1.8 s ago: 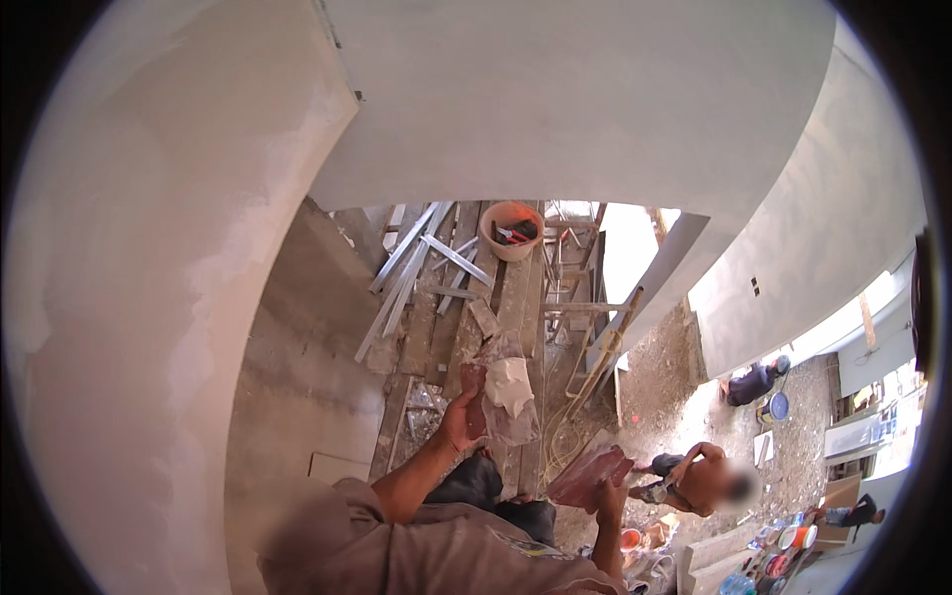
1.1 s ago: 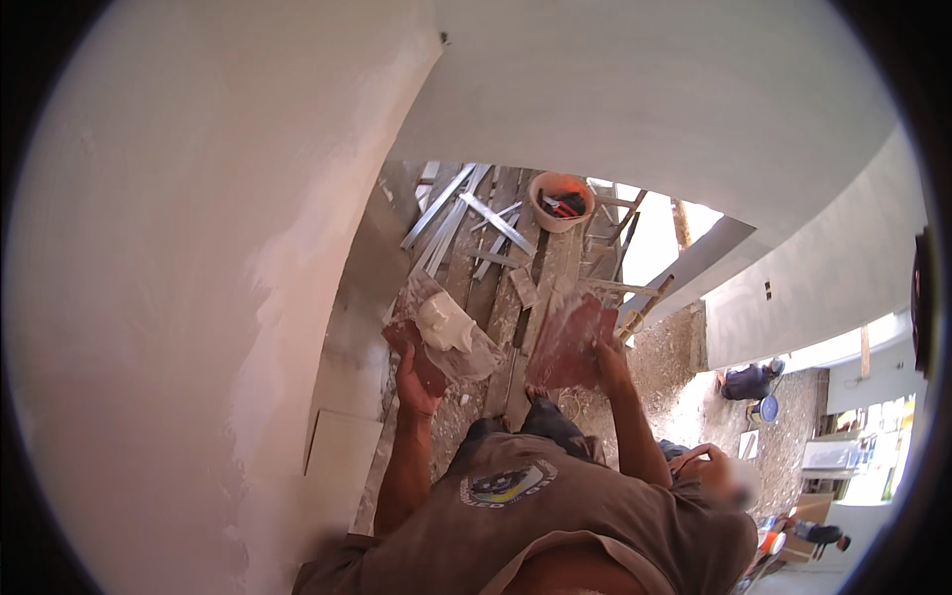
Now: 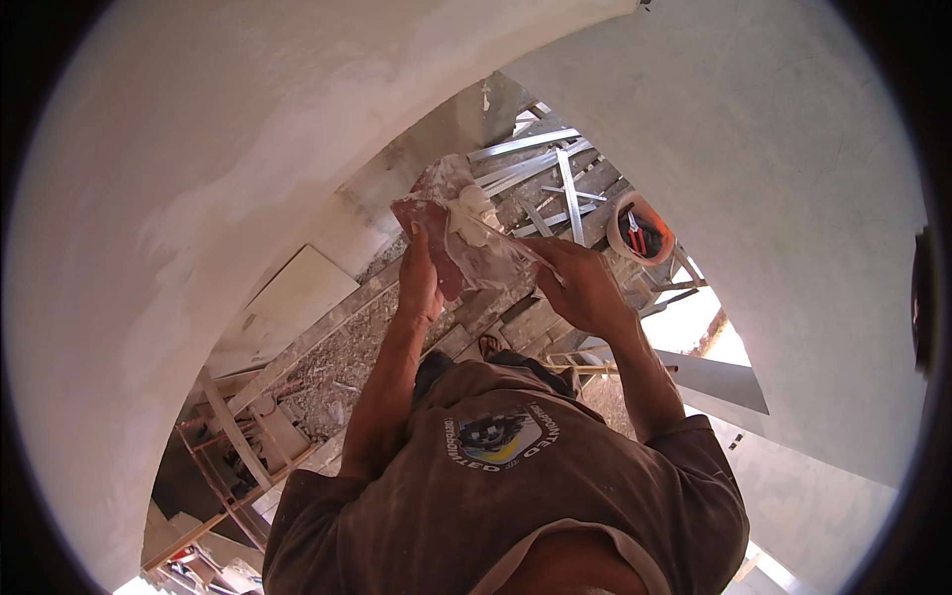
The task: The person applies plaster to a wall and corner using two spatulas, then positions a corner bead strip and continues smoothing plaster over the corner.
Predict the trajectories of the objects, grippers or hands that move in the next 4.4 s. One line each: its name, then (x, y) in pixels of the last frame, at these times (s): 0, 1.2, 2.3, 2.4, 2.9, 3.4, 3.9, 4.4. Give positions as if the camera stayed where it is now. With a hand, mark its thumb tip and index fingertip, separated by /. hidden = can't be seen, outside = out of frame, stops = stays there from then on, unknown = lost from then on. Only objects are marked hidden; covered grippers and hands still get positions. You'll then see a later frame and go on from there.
red spatula heaped with plaster: (445, 231) (424, 230) (370, 270) (374, 271) (379, 274) (396, 279) (388, 274) (389, 276)
red spatula with plaster-smeared edge: (513, 245) (577, 276) (621, 6) outside (653, 47) (631, 30) (639, 9) (675, 30)
left hand: (414, 223)/(443, 216) (377, 227)/(410, 206) (325, 273)/(347, 251) (329, 272)/(351, 250) (336, 276)/(361, 256) (349, 279)/(374, 258) stops
right hand: (546, 270)/(527, 243) (603, 273)/(601, 275) outside outside (667, 49)/(656, 31) (651, 22)/(639, 17) outside (692, 21)/(679, 15)

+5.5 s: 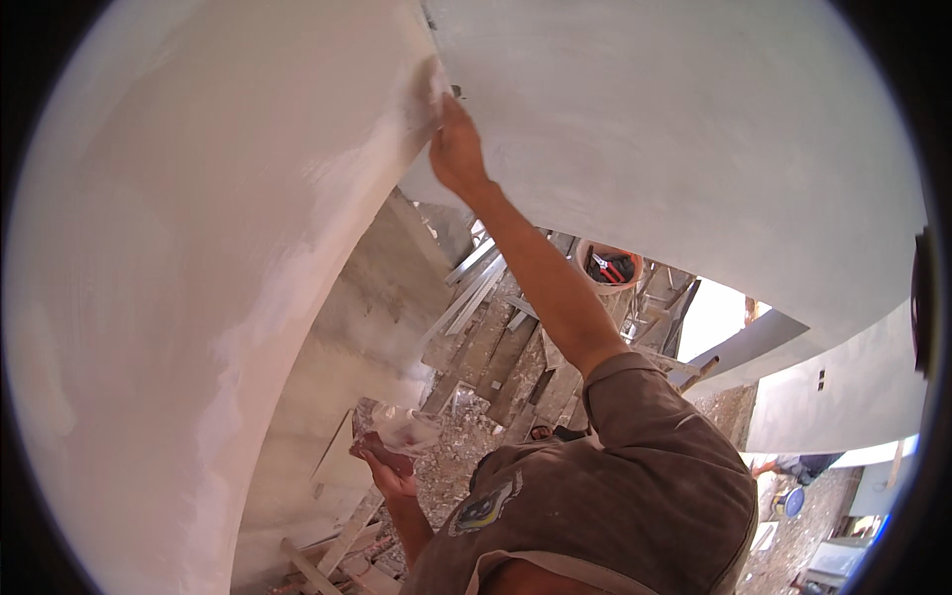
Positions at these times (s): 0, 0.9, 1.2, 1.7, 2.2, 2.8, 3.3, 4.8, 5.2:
red spatula with plaster-smeared edge: (437, 101) (453, 126) (444, 77) (390, 54) (441, 117) (412, 23) (454, 77) (457, 106) (449, 99)
right hand: (445, 130)/(448, 96) (458, 111)/(450, 115) (445, 70)/(434, 63) (396, 94)/(393, 50) (440, 94)/(435, 103) outside (463, 72)/(452, 63) (465, 129)/(465, 98) (449, 131)/(452, 99)

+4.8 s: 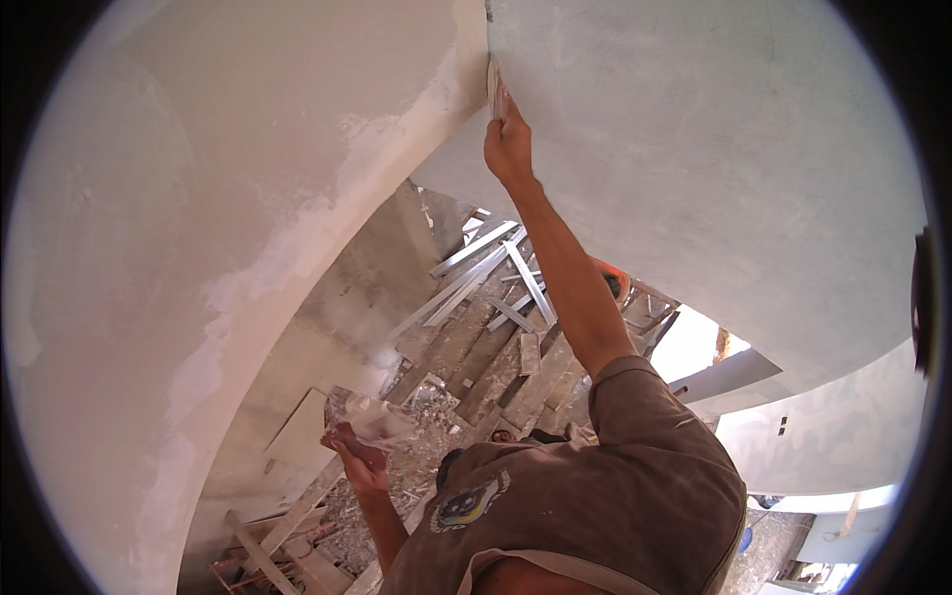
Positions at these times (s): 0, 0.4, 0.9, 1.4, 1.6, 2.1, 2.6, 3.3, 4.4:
red spatula heaped with plaster: (364, 425) (366, 425) (368, 418) (374, 415) (378, 412) (376, 411) stops
red spatula with plaster-smeared edge: (497, 95) (490, 87) (510, 110) (496, 134) (495, 129) (489, 105) (474, 47) outside outside
left hand: (333, 442)/(345, 417) (332, 439)/(343, 420) (335, 436)/(348, 412) (343, 427)/(360, 405) (346, 425)/(361, 406) (343, 423)/(359, 402) stops
right hand: (500, 120)/(506, 89) (483, 118)/(493, 87) (507, 131)/(510, 106) (519, 109)/(509, 106) (514, 100)/(507, 98) (514, 64)/(506, 71) outside/(485, 8) outside outside

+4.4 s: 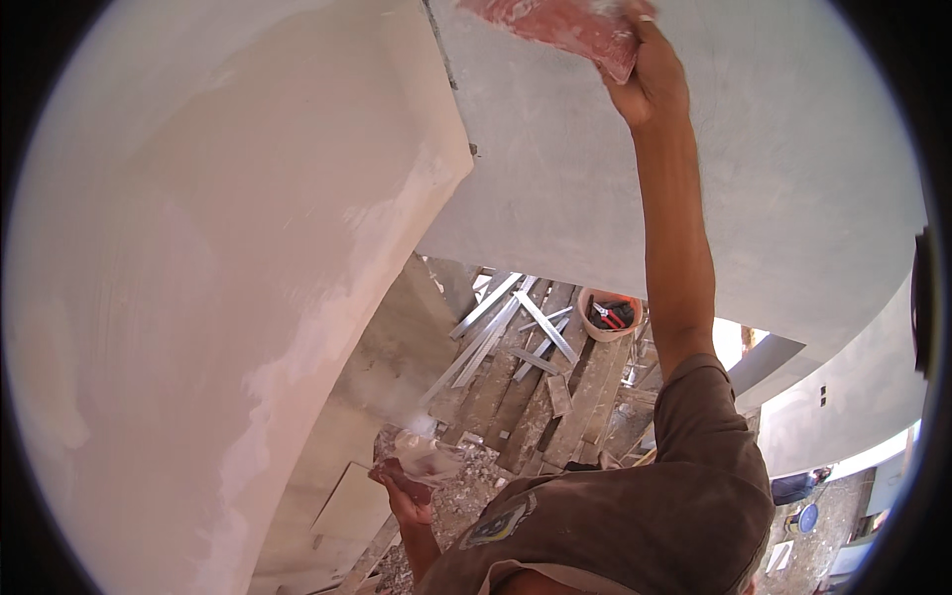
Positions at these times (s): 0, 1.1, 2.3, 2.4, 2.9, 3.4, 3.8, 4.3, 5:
red spatula heaped with plaster: (412, 461) (404, 481) (418, 444) (419, 446) (423, 450) (419, 462) (416, 459) (412, 463) (407, 471)
red spatula with plaster-smeared edge: (558, 25) (396, 45) (446, 200) (463, 211) (498, 212) (487, 206) (467, 233) (487, 224) (492, 258)
left hand: (382, 475)/(394, 457) (375, 498)/(384, 478) (388, 461)/(396, 439) (387, 460)/(397, 440) (386, 462)/(394, 444) (386, 475)/(391, 461) (385, 469)/(388, 455) (381, 475)/(391, 459) (378, 482)/(387, 467)
right hand: (637, 13)/outside (460, 65)/(433, 30) (494, 221)/(476, 188) (506, 233)/(494, 201) (489, 240)/(491, 231) (481, 222)/(477, 220) (460, 255)/(459, 251) (470, 235)/(464, 237) (493, 278)/(486, 280)

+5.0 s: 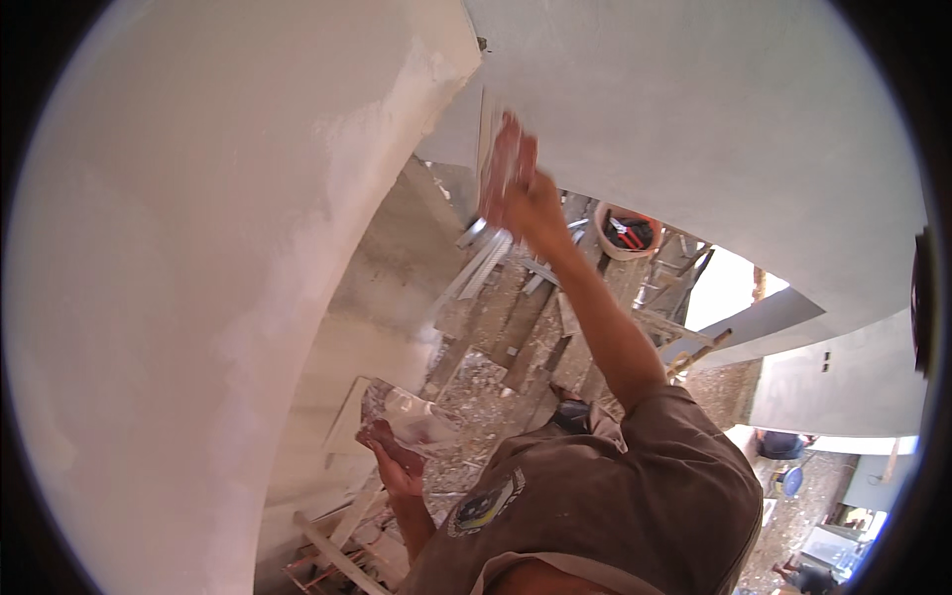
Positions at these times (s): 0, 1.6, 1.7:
red spatula with plaster-smeared edge: (504, 164) (484, 88) (484, 89)
right hand: (506, 192)/(495, 194) (491, 91)/(482, 92) (491, 93)/(481, 92)

